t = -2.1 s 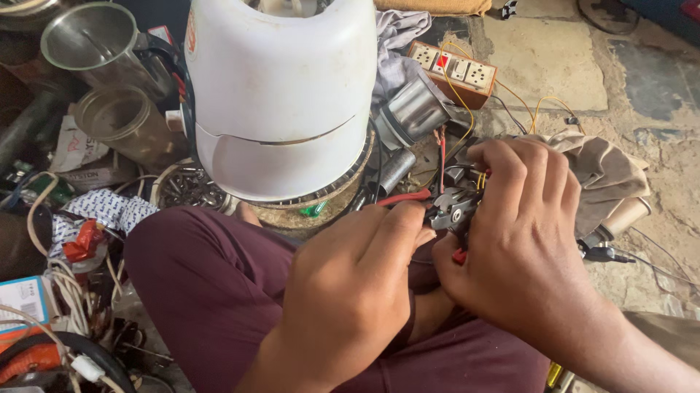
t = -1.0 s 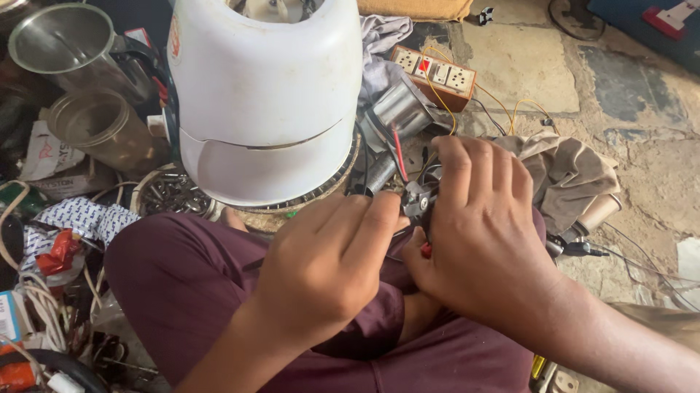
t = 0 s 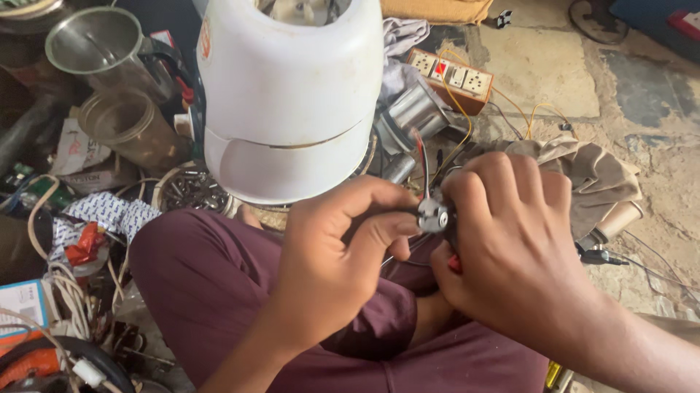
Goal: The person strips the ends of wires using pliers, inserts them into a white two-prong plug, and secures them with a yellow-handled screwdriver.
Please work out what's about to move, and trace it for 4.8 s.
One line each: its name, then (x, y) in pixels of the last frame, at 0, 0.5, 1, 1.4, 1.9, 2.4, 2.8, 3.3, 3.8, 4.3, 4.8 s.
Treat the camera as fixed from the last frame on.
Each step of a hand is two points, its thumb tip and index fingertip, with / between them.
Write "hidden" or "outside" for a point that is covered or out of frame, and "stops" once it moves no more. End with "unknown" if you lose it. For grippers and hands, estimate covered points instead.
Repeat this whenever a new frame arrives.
red-handled wire stripper pliers: (436, 217) (454, 293) (472, 319) (483, 333) (521, 282) (500, 248) (485, 280) (471, 282) (474, 288) (542, 242) (484, 278)
black power cord with stripped ends: (424, 191) (405, 173) (417, 181) (456, 182) (506, 199) (486, 243) (494, 263) (506, 270) (501, 277) (485, 259) (462, 229)
left hand: (407, 221)/(414, 214) (387, 201)/(417, 173) (431, 195)/(422, 216) (457, 203)/(468, 194) (468, 229)/(511, 182) (478, 246)/(487, 222) (475, 224)/(487, 239) (493, 242)/(500, 240) (485, 242)/(480, 240) (471, 220)/(474, 230) (480, 239)/(477, 214)
right hand: (448, 249)/(456, 191) (470, 317)/(452, 263) (502, 309)/(494, 273) (510, 325)/(495, 288) (515, 309)/(516, 233) (482, 286)/(553, 167) (424, 293)/(525, 180) (436, 317)/(500, 183) (463, 313)/(477, 261) (531, 300)/(471, 225) (461, 326)/(447, 253)

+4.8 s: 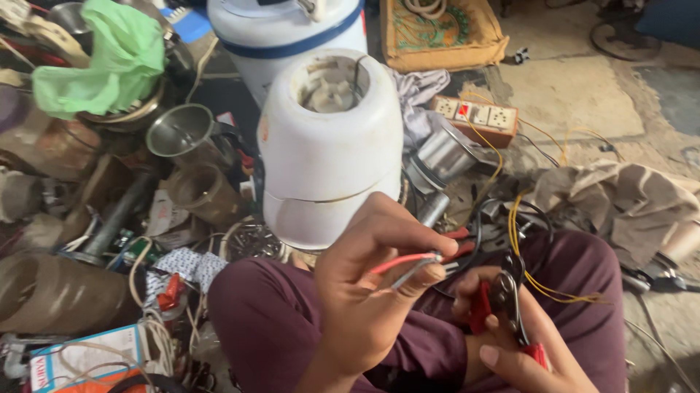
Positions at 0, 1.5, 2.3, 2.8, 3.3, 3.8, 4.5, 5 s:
red-handled wire stripper pliers: (506, 306) (546, 239) hidden hidden hidden hidden (685, 370) (685, 370)
black power cord with stripped ends: (433, 258) (310, 233) (484, 262) (485, 253) (484, 262) (472, 256) (436, 256) (559, 274)
left hand: (447, 264)/(444, 245) (279, 226)/(319, 222) (473, 274)/(483, 250) (476, 263)/(494, 248) (478, 276)/(492, 261) (457, 264)/(477, 264) (464, 256)/(469, 240) outside
right hand: (488, 354)/(468, 283) (522, 255)/(564, 248) (508, 216)/(511, 225) (532, 189)/(501, 227) (540, 201)/(510, 235) (546, 231)/(517, 247) (559, 187)/(555, 194) (637, 326)/(635, 326)

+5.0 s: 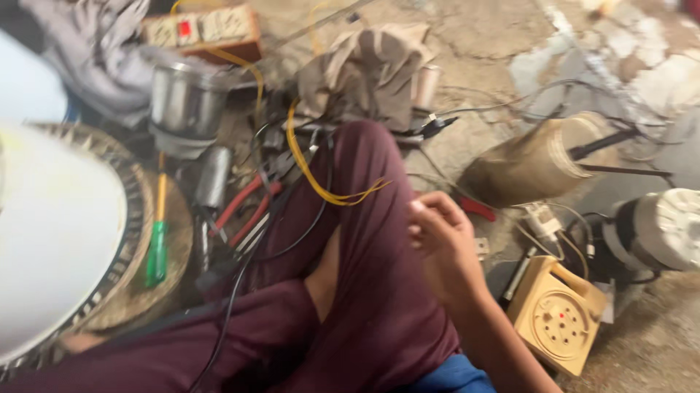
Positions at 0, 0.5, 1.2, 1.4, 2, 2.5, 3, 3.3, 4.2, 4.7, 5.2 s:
black power cord with stripped ends: (227, 317) (329, 341) outside outside (172, 249) (274, 230) (351, 247) (360, 259) (429, 347) (333, 318) (340, 338)
thin yellow wire: (312, 180) (312, 180) (312, 180) (306, 146) (352, 130) stops
white plug housing: hidden (482, 241) (482, 241) (482, 241) (482, 241) (480, 229) (480, 218) stops
left hand: (405, 258)/(406, 236) (472, 192)/(464, 182) (306, 236)/(300, 232) (238, 271)/(237, 264) (157, 251)/(153, 238) (250, 242)/(242, 237) (320, 250)/(312, 232) (312, 255)/(324, 235) (398, 344)/(389, 335) (403, 337)/(399, 322) (402, 327)/(398, 311)
right hand: (419, 207)/(419, 207) (518, 183)/(518, 186) (291, 239)/(295, 205) (309, 190)/(305, 179) (511, 196)/(507, 195) (482, 245)/(484, 225) (489, 226)/(494, 218) (481, 220)/(488, 219) (439, 224)/(442, 218) (433, 230)/(457, 222) (444, 226)/(444, 219)

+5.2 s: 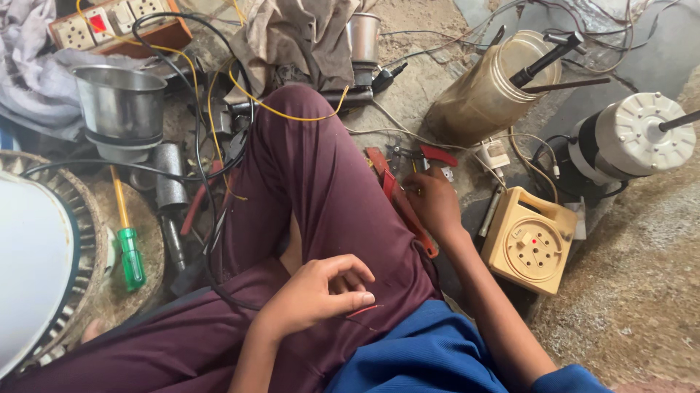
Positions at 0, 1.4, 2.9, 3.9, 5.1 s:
small metal plug pin: hidden (333, 221) (305, 233) (294, 232) (271, 236)
left hand: (371, 300)/(369, 285) (326, 226)/(333, 219) (290, 228)/(299, 229) (278, 227)/(286, 225) (256, 227)/(263, 227)
right hand: (409, 191)/(408, 184) (342, 220)/(336, 214) (312, 233)/(312, 227) (348, 309)/(343, 293) (337, 329)/(335, 338)

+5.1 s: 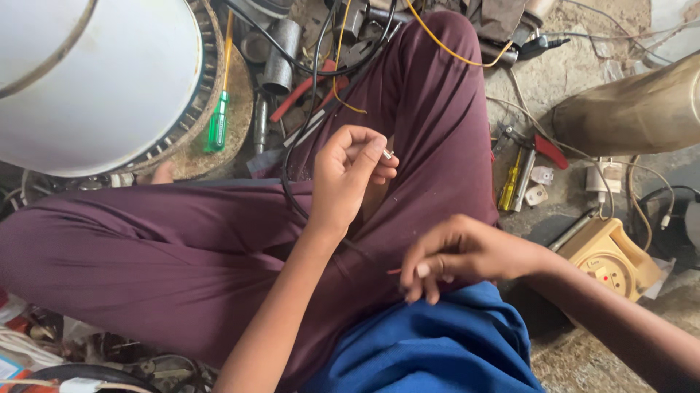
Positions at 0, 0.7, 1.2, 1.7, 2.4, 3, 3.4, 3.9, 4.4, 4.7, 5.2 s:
black power cord with stripped ends: (372, 260) (372, 260) (372, 260) (411, 193) (408, 169) (385, 144) (382, 142) (380, 123) (381, 122) (382, 121) (388, 121)
small metal plug pin: (387, 155) (452, 186) (433, 198) (439, 189) (437, 163) (407, 127) (399, 101) (407, 84) (407, 86) (409, 85) (414, 87)
left hand: (379, 139)/(381, 143) (451, 177)/(443, 154) (402, 236)/(411, 182) (406, 198)/(407, 179) (416, 172)/(407, 163) (386, 150)/(394, 113) (390, 143)/(401, 69) (389, 125)/(414, 53) (391, 124)/(416, 57) (390, 121)/(415, 59) (397, 123)/(419, 65)
right hand: (419, 273)/(408, 280) (472, 181)/(470, 156) (434, 209)/(432, 187) (450, 191)/(442, 184) (447, 162)/(441, 151) (421, 129)/(414, 115) (411, 94)/(414, 76) (416, 91)/(411, 96) (424, 86)/(407, 112) (421, 97)/(410, 113) (424, 106)/(411, 109)

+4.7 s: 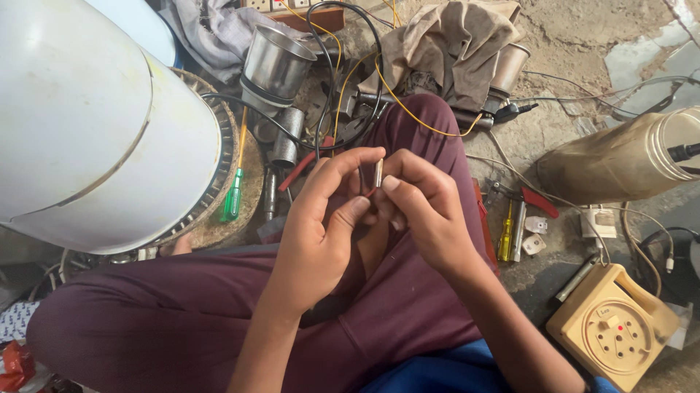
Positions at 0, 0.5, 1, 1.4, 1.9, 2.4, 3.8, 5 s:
black power cord with stripped ends: (364, 196) (370, 197) (385, 190) (387, 178) (332, 182) (305, 178) (310, 192) (307, 191)
yellow-handled screwdriver: (506, 234) (506, 234) (506, 234) (504, 243) (508, 199) (385, 199) (377, 210) (369, 212)
small metal plug pin: (378, 172) (383, 174) (400, 176) (398, 167) (354, 166) (321, 169) (330, 178) (332, 176)
left hand: (365, 203)/(378, 157) (372, 204)/(382, 160) (384, 199)/(403, 161) (398, 180)/(397, 153) (350, 180)/(359, 155) (315, 177)/(319, 159) (327, 184)/(330, 172) (328, 184)/(330, 169)
right hand: (391, 180)/(385, 191) (395, 186)/(384, 189) (433, 185)/(426, 221) (498, 241)/(514, 244) (504, 224)/(525, 208) (412, 225)/(395, 184) (393, 231)/(391, 209) (391, 222)/(382, 229)

